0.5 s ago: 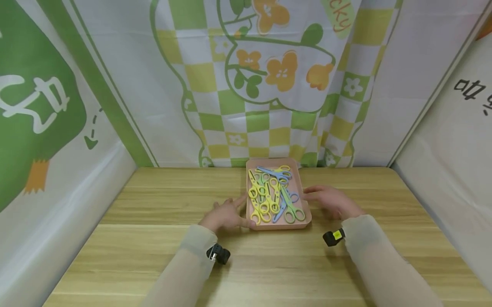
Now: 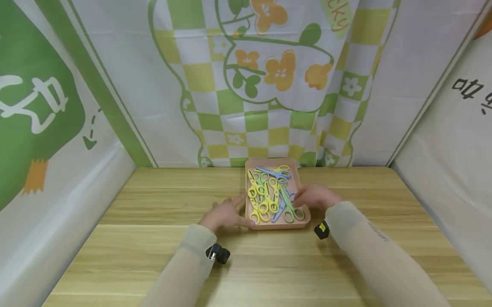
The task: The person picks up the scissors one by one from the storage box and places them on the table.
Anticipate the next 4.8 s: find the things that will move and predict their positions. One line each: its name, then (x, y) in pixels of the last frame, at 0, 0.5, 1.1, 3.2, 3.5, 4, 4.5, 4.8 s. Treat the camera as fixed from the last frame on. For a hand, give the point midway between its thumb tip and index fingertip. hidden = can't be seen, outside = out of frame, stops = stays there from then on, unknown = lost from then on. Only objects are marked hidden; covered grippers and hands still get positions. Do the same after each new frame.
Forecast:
green plastic scissors: (289, 206) (288, 206) (295, 203) hidden (345, 221) (375, 221) (403, 220) (406, 220)
right hand: (286, 203) (297, 216) (299, 205) unknown

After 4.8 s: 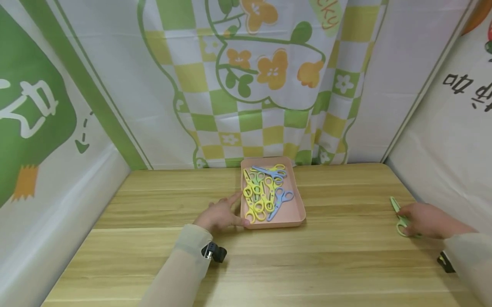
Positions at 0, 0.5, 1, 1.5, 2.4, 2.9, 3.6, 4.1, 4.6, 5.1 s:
yellow plastic scissors: (263, 199) (263, 199) (263, 199) (263, 199) (263, 199) (267, 204) (267, 206) (272, 209) (281, 201) (290, 194)
right hand: (389, 222) (392, 222) (382, 208) (291, 193) (262, 215) (265, 205) (270, 207) (283, 212) unknown

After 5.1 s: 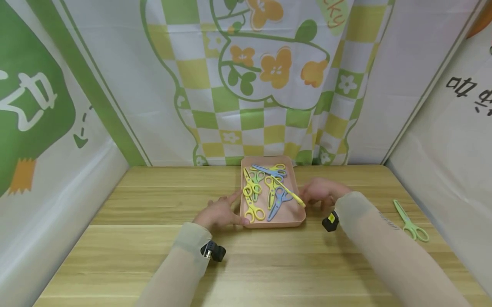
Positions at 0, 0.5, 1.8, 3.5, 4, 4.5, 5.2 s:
yellow plastic scissors: (291, 194) (309, 192) (329, 210) (380, 220) hidden hidden (385, 221)
right hand: (294, 200) (310, 202) (326, 225) (374, 220) unknown

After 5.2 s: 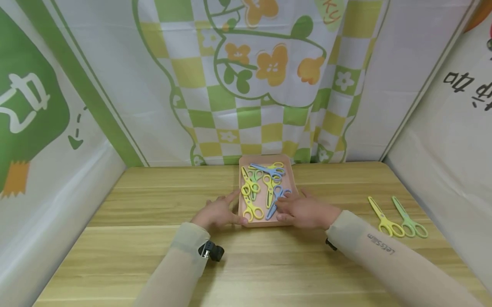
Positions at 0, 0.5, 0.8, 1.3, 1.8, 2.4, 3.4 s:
right hand: (270, 207) (269, 208) (274, 205) (276, 201) (274, 199) (276, 200) (281, 192)

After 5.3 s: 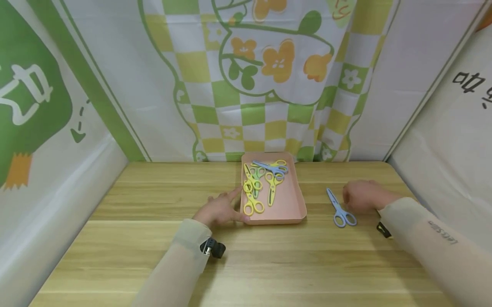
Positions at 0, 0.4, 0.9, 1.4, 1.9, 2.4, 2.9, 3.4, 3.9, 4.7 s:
blue plastic scissors: (339, 211) (338, 211) (350, 215) (358, 219) (360, 220) (361, 220) (356, 206) stops
yellow plastic scissors: (273, 186) (273, 186) (273, 186) (273, 186) (273, 186) (273, 186) (273, 186) (273, 186) (274, 193) (279, 206)
right hand: (336, 203) (330, 211) (342, 217) (349, 219) (352, 220) (352, 220) (329, 197) (272, 198) (268, 204) (274, 206)

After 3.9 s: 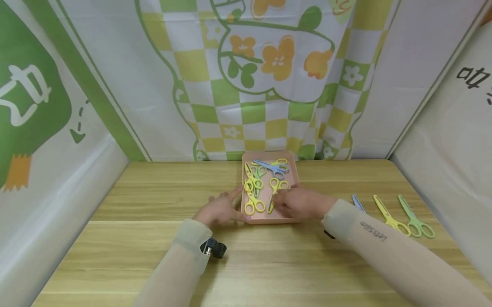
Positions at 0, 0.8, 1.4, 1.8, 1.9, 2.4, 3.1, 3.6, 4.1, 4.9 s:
yellow plastic scissors: (275, 193) (280, 205) (281, 206) (281, 206) (280, 206) (280, 209) (282, 205) (299, 182) (333, 191) (330, 211)
right hand: (269, 203) (275, 205) (280, 196) (278, 197) (279, 197) (281, 200) (285, 197) (305, 182) (339, 184) (327, 206)

